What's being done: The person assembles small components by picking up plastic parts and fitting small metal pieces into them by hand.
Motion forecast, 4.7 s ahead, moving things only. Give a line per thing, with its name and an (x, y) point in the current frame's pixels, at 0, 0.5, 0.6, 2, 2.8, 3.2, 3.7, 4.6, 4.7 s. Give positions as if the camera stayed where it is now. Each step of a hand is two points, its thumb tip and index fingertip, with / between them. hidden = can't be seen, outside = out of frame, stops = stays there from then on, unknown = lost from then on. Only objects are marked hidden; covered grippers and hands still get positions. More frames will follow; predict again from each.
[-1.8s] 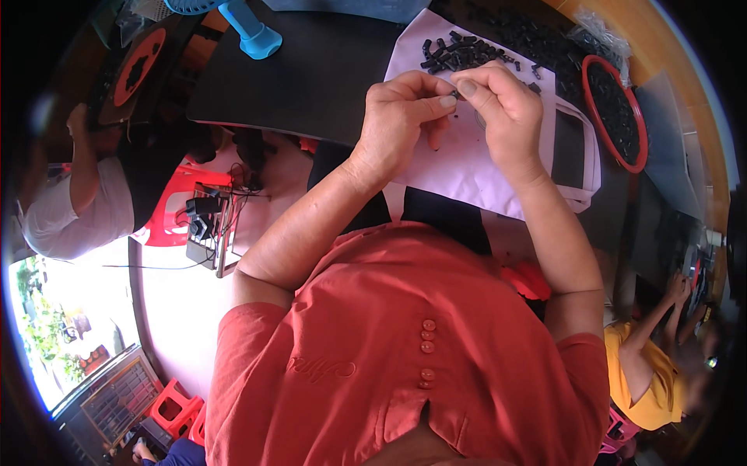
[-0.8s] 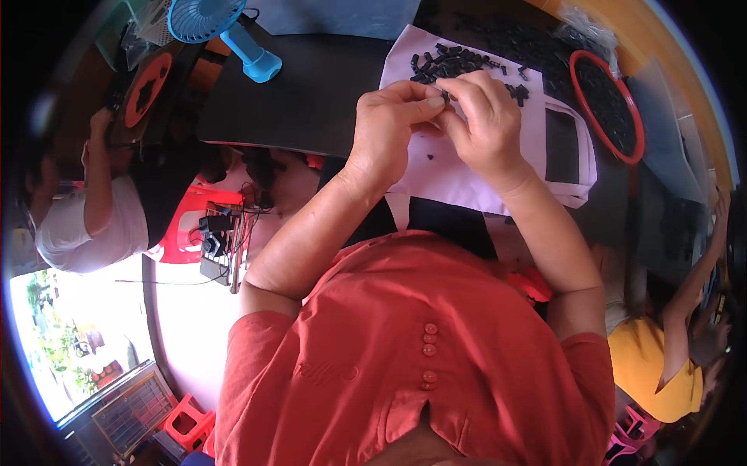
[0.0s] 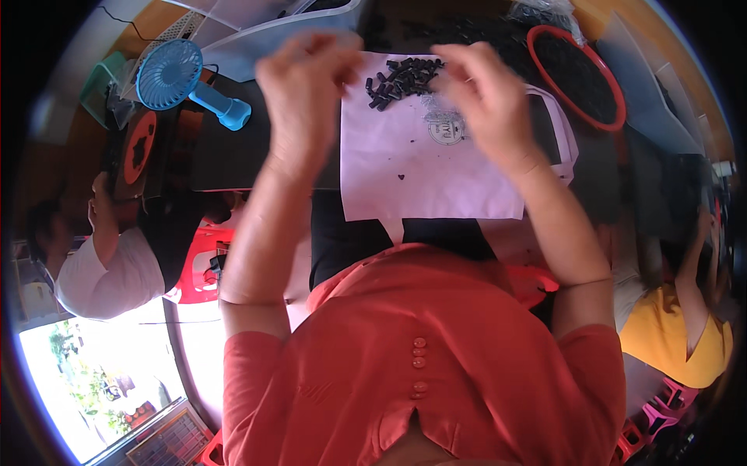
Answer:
small black plastic housing: hidden hidden hidden (446, 111) (428, 125) (419, 132) (415, 123) stops
left hand: (352, 43)/(355, 45) (407, 122)/(403, 110) (409, 135)/(407, 123) (435, 111)/(445, 116) (434, 147)/(434, 147) (417, 136)/(422, 133) (414, 131)/(415, 125) stops
right hand: (444, 81)/(447, 63) (483, 91)/(474, 81) (482, 91)/(471, 81) (462, 115)/(455, 104) (465, 112)/(459, 107) (455, 86)/(450, 86) (454, 84)/(449, 81) (433, 117)/(422, 115) (431, 119)/(420, 116)

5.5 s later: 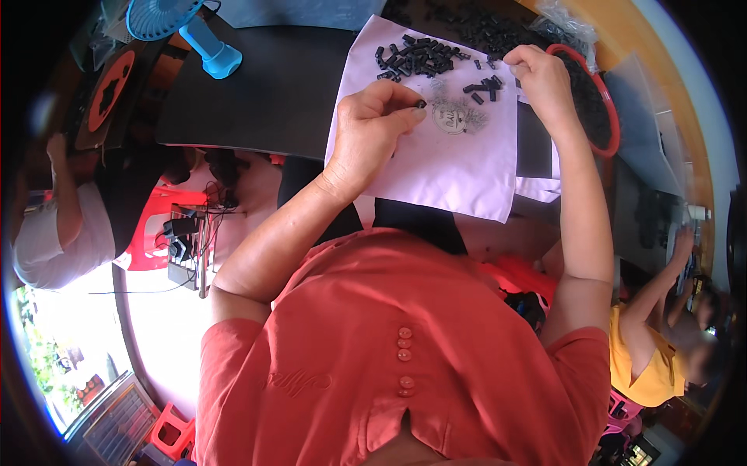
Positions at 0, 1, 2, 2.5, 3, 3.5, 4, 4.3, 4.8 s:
left hand: (420, 112)/(419, 104) (416, 108)/(416, 101) (412, 103)/(412, 98) (413, 105)/(413, 98) (414, 106)/(414, 100) (409, 102)/(410, 99) (422, 111)/(423, 116) (433, 112)/(431, 117) outside
right hand: (516, 65)/(506, 58) (432, 95)/(429, 86) (426, 92)/(420, 82) (424, 93)/(416, 82) (433, 95)/(425, 89) (423, 110)/(420, 82) (432, 120)/(431, 97) (429, 126)/(443, 109) (503, 73)/(502, 67)

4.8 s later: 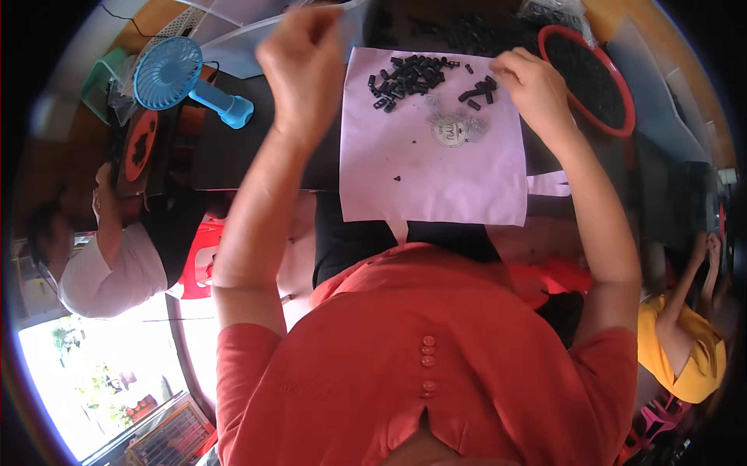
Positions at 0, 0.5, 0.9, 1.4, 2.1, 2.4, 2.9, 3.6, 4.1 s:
small black plastic housing: hidden (453, 67) (447, 57) (423, 104) (394, 121) (400, 123) (416, 127) (412, 128) (409, 121)
small black plastic insert: hidden hidden hidden hidden hidden hidden hidden (465, 70) (450, 72)
left hand: (345, 26)/(339, 19) (407, 132)/(403, 121) (406, 130)/(402, 121) (423, 110)/(423, 100) (401, 131)/(400, 120) (403, 132)/(401, 122) (414, 136)/(411, 126) (412, 136)/(411, 126) (407, 131)/(408, 121)
right hand: (499, 72)/(496, 66) (461, 64)/(458, 58) (455, 56)/(447, 50) (437, 109)/(433, 103) (462, 135)/(458, 133) (463, 130)/(458, 127) (440, 123)/(430, 119) (480, 65)/(471, 60) (457, 78)/(453, 73)

